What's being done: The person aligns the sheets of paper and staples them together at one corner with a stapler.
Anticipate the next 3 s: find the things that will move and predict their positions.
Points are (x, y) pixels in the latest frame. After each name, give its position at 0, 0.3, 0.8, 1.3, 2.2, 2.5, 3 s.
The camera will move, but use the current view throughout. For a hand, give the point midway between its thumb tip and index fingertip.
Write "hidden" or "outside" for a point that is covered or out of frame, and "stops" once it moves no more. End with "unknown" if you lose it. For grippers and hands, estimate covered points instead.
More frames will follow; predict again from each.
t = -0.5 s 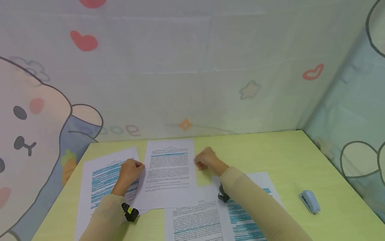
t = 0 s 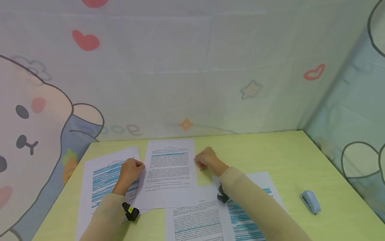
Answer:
printed sheet with one blue highlighted line: (169, 171) (168, 171) (169, 171) (169, 171) (172, 172) (175, 173) (179, 175)
right hand: (194, 158) (194, 156) (194, 157) (194, 156) (196, 155) (199, 155) (203, 154)

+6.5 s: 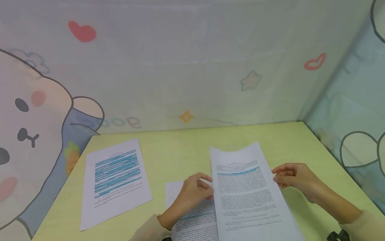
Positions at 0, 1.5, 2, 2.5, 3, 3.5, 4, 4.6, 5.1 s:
printed sheet with one blue highlighted line: (247, 197) (252, 205) stops
left hand: (210, 181) (217, 194) (216, 195) (216, 195) (215, 194) (215, 194) (212, 189) (198, 181) (188, 177)
right hand: (266, 172) (272, 178) (272, 182) (273, 184) (274, 185) (276, 185) (277, 185) (256, 175) (236, 170)

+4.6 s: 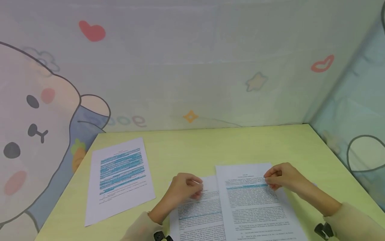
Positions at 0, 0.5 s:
left hand: (201, 181) (191, 177)
right hand: (259, 177) (239, 171)

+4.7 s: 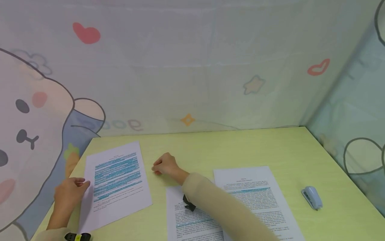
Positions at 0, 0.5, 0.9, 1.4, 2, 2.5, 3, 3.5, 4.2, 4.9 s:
printed sheet with heavy blue highlighting: (115, 183) (115, 183) (115, 183) (116, 183) (116, 182) (116, 183) (116, 182) (116, 182) (117, 181) (122, 179)
right hand: (154, 165) (150, 167) (149, 167) (147, 167) (147, 163) (145, 164) (144, 162) (144, 162) (146, 161) (151, 159)

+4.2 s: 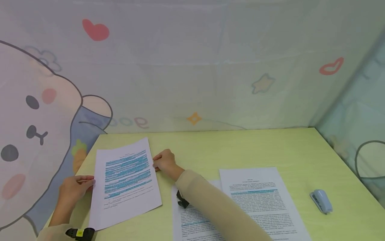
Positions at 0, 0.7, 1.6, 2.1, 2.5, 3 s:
printed sheet with heavy blue highlighting: (126, 180) (131, 179) (137, 176) (143, 175) (151, 174) (162, 174)
left hand: (98, 176) (102, 173) (109, 169) (114, 167) (121, 166) (130, 164)
right hand: (154, 161) (159, 159) (166, 155) (172, 155) (179, 154) (189, 153)

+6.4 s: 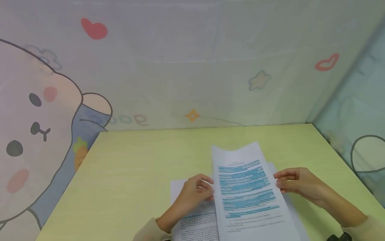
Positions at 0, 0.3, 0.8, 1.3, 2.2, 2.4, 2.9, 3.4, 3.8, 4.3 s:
printed sheet with heavy blue highlighting: (248, 195) (253, 197) (258, 203) (260, 205) stops
left hand: (212, 183) (216, 184) (221, 187) (223, 191) (220, 192) (220, 193) (218, 194) (215, 192) (207, 185) (189, 180)
right hand: (268, 177) (273, 179) (279, 184) (281, 186) (280, 189) (280, 190) (282, 192) (281, 191) (272, 187) (252, 183)

